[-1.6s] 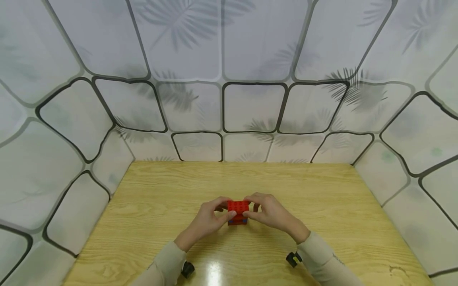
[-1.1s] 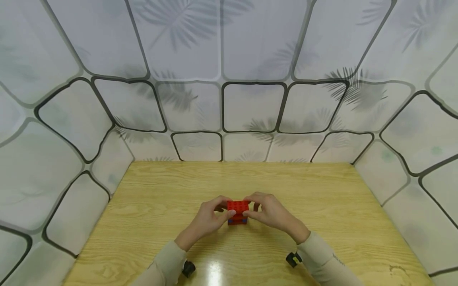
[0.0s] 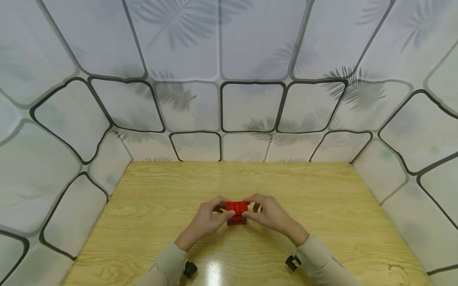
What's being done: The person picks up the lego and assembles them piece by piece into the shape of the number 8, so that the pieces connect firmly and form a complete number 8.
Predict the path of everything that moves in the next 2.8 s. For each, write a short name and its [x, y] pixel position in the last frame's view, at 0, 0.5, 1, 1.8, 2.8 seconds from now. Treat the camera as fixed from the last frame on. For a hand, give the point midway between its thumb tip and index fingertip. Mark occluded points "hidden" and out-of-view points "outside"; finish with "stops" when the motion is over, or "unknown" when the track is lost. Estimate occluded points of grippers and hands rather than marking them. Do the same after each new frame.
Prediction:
left hand: [234, 208] [234, 207] [231, 209] [229, 207] [227, 194]
right hand: [243, 208] [242, 208] [242, 207] [244, 204] [242, 192]

